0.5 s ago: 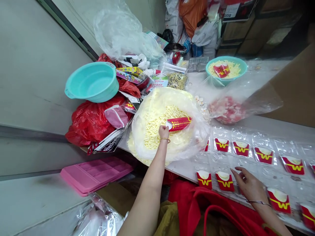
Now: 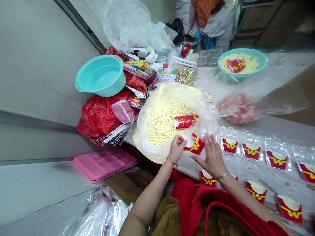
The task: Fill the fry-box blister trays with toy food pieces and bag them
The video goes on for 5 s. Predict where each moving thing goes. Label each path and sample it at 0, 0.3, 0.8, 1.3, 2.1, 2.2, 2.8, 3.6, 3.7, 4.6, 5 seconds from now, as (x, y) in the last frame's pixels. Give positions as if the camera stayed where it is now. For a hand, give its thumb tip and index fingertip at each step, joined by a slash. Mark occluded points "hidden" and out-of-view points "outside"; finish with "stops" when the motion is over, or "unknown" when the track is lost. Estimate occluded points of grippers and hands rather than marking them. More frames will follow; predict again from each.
red toy fry box: (194, 144) (190, 151) (187, 146) (176, 137) (178, 143) (178, 142) (181, 144) (176, 139) (177, 140) (184, 140) (178, 139)
left hand: (184, 139)/(181, 140) (161, 142)/(165, 139) (160, 132)/(159, 134) (173, 141)/(171, 144) (177, 142)/(175, 141) (176, 141)/(176, 140) (160, 134)/(162, 132) (173, 133)/(171, 133) (176, 135)/(176, 136) (165, 136)/(163, 136) (171, 134)/(167, 134)
right hand: (195, 154)/(205, 137) (186, 157)/(191, 140) (182, 152)/(189, 137) (176, 143)/(176, 129) (176, 148)/(176, 134) (176, 148)/(177, 134) (178, 150)/(181, 136) (173, 145)/(176, 131) (175, 145)/(178, 132) (181, 145)/(185, 133) (176, 145)/(179, 132)

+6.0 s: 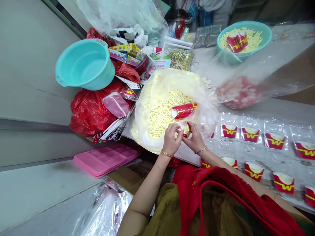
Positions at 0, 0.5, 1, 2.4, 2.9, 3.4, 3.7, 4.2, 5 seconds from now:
red toy fry box: (186, 130) (212, 138) outside hidden hidden hidden hidden hidden hidden
red toy fry box: hidden hidden hidden hidden hidden (176, 110) (173, 112) (167, 112) (163, 118)
stack of nested red fry boxes: (185, 111) (185, 111) (185, 111) (185, 111) (185, 111) (185, 109) (183, 109) (176, 108) (185, 110)
left hand: (183, 130)/(183, 128) (215, 145)/(217, 144) outside outside (185, 109)/(184, 111) (174, 109)/(174, 111) (172, 113)/(170, 114) (165, 112)/(162, 114) (156, 118)/(153, 119)
right hand: (182, 134)/(186, 122) (210, 142)/(210, 132) outside unknown

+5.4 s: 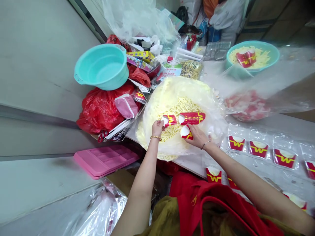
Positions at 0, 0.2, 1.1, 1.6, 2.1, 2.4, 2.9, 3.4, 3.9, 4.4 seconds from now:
red toy fry box: (187, 132) (187, 144) (181, 137) (187, 138) (195, 142) (194, 140) (189, 138) (184, 137) (183, 135) (191, 142)
left hand: (166, 121)/(165, 123) (167, 128)/(168, 127) (174, 130)/(174, 132) (187, 137)/(186, 139) (180, 134)/(177, 137) (177, 132)/(174, 134) (170, 131)/(167, 132) (171, 129)/(167, 133) (180, 131)/(178, 132) (191, 142)/(194, 144)
right hand: (184, 139)/(184, 126) (187, 149)/(185, 136) (179, 143)/(182, 129) (185, 143)/(186, 131) (192, 147)/(196, 134) (191, 145)/(196, 132) (186, 144)/(190, 131) (182, 143)/(185, 130) (180, 141)/(183, 128) (190, 147)/(189, 137)

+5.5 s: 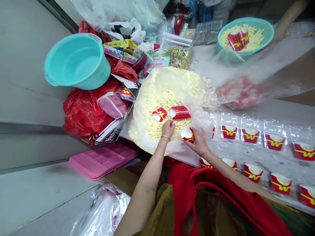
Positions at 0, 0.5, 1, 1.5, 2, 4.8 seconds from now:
red toy fry box: (188, 135) (190, 137) (189, 138) (213, 142) outside hidden
red toy fry box: (159, 115) (159, 115) (159, 115) (159, 115) hidden (202, 151)
left hand: (174, 124)/(174, 124) (179, 126)/(178, 125) (182, 128)/(181, 130) (212, 150)/(215, 150) outside (200, 160)/(196, 160)
right hand: (185, 140)/(190, 128) (187, 142)/(192, 130) (185, 143)/(191, 130) (210, 147)/(210, 136) outside (228, 183)/(238, 163)

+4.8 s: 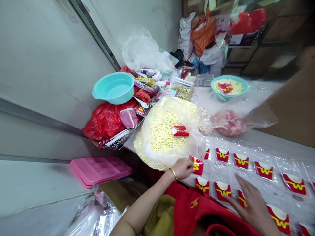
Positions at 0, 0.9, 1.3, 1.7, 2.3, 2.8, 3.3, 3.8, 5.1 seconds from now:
red toy fry box: (196, 165) (198, 165) (180, 154) (177, 147) (180, 151) (184, 150) (181, 149) (176, 148) (188, 149)
left hand: (193, 170)/(190, 169) (164, 137)/(163, 139) (163, 136)/(160, 139) (176, 147)/(173, 147) (179, 151)/(180, 153) (166, 141)/(166, 139) (165, 135)/(162, 137) (175, 144)/(173, 144) (170, 138)/(170, 138)
right hand: (215, 191)/(221, 170) (191, 170)/(199, 157) (176, 160)/(181, 146) (174, 153)/(178, 141) (178, 155)/(180, 144) (183, 155)/(186, 143) (180, 155)/(183, 143) (175, 153)/(178, 141) (185, 152)/(191, 142)

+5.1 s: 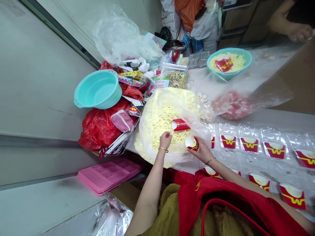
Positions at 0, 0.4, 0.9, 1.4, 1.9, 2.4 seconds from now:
red toy fry box: (192, 143) (210, 145) (217, 155) (217, 164) (266, 174) outside
left hand: (171, 135)/(171, 135) (191, 150)/(191, 150) (189, 154)/(191, 154) (210, 163)/(209, 160) (271, 178)/(271, 177) outside
right hand: (189, 149)/(194, 137) (204, 152)/(211, 138) (212, 163)/(220, 148) (213, 169)/(218, 155) (257, 177)/(266, 164) outside

